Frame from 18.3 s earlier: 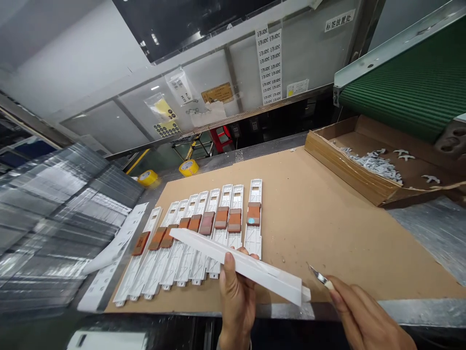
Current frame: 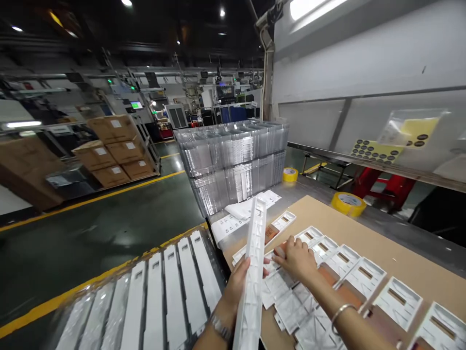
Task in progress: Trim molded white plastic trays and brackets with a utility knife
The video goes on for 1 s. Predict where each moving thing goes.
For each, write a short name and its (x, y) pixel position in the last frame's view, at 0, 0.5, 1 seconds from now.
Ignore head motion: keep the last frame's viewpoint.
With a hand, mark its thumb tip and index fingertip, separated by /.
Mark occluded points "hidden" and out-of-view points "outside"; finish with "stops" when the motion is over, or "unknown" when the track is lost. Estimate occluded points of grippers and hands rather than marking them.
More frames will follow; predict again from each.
long white ribbed plastic tray: (253, 272) (262, 265) (262, 267)
left hand: (251, 255)/(263, 260) (261, 242)/(271, 250) (261, 244)/(271, 251)

